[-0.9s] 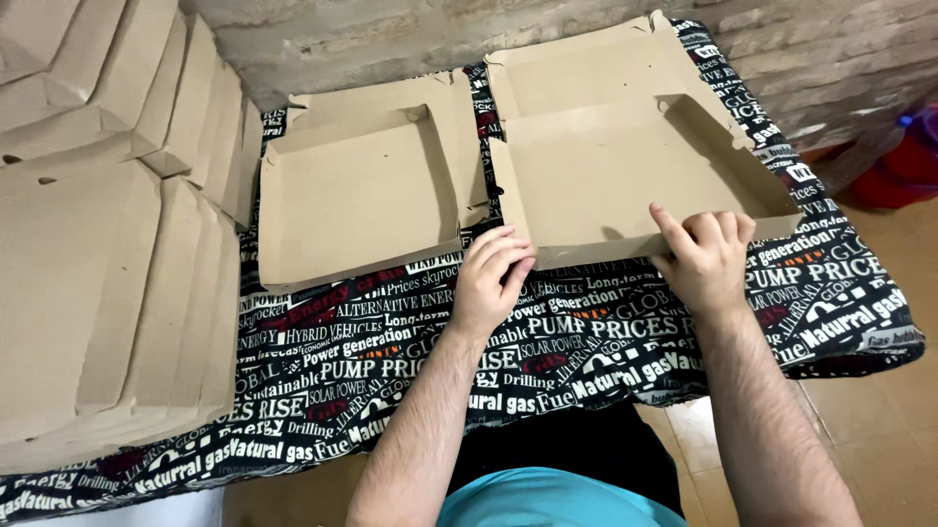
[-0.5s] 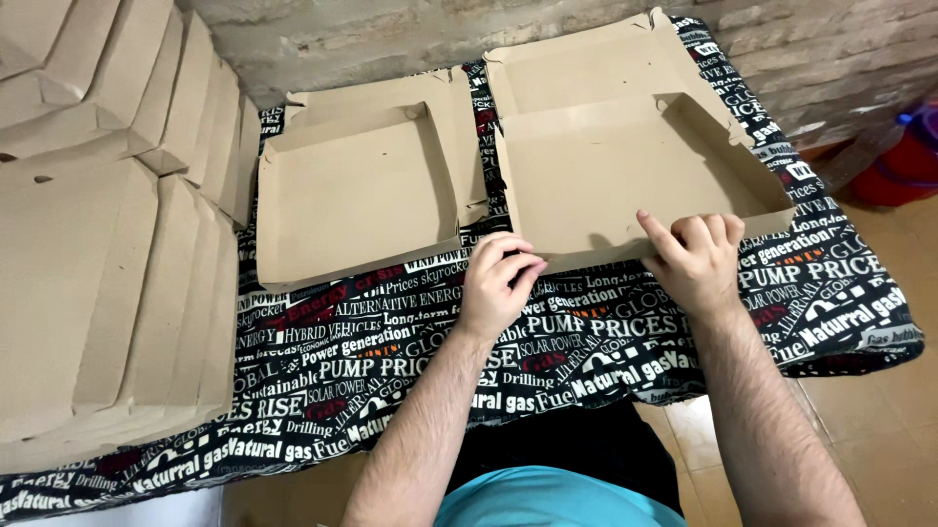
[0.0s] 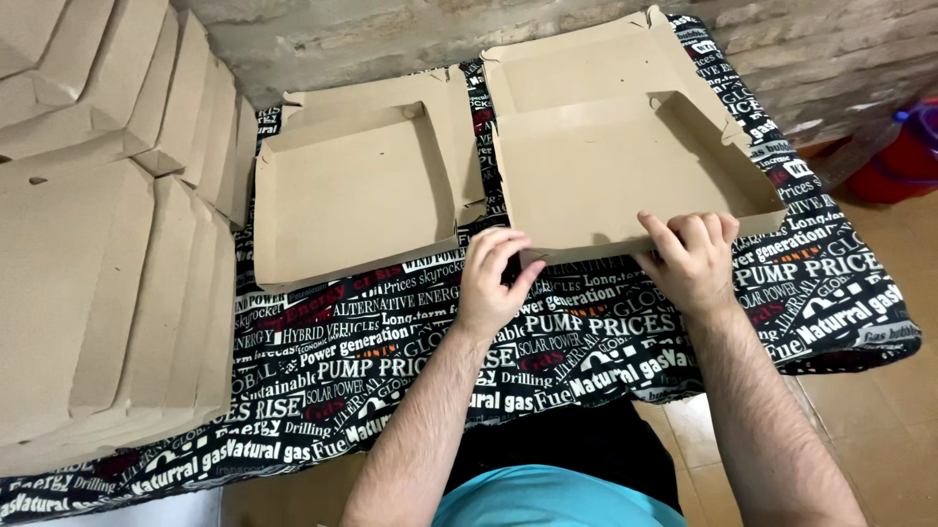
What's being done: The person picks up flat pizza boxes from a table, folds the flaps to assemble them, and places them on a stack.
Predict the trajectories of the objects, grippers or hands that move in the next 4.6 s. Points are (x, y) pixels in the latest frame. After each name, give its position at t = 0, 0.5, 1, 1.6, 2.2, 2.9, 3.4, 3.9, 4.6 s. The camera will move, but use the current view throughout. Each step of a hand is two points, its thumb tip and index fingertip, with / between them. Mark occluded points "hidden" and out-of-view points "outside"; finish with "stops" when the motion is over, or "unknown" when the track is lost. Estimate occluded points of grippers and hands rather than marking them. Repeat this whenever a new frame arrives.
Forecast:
brown cardboard pizza box lid: (627, 176) (633, 177) (634, 184) (624, 86) (507, 44) (355, 152) (379, 199) (385, 206) (384, 211)
brown cardboard pizza box base: (353, 196) (353, 196) (353, 196) (353, 196) (388, 216) (378, 236) (373, 288) hidden hidden
left hand: (542, 261)/(531, 242) (539, 273)/(536, 248) (523, 262)/(519, 248) (462, 251)/(439, 196) (429, 288)/(427, 279) (434, 290)/(429, 288) (360, 314)/(321, 318) (339, 314)/(320, 319) (349, 313)/(293, 279)
right hand: (646, 237)/(644, 216) (640, 240)/(654, 221) (766, 158)/(770, 173) (752, 50)/(767, 60) outside (375, 190)/(360, 167) (389, 257)/(373, 242) (384, 283)/(375, 271) (417, 262)/(425, 242)

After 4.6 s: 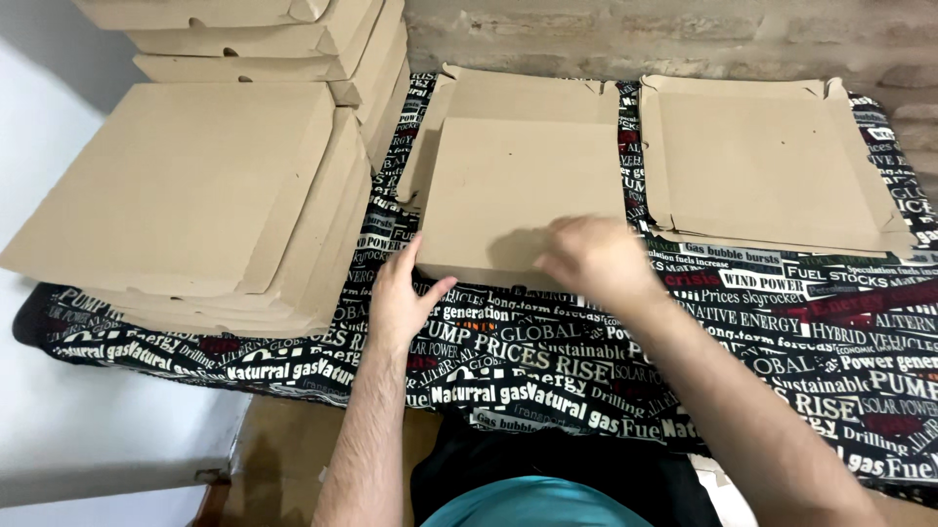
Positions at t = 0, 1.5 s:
brown cardboard pizza box lid: (522, 198) (360, 187)
left hand: (457, 281)/(416, 233) (236, 304)/(224, 308)
right hand: (536, 255)/(548, 238) (620, 232)/(592, 247)

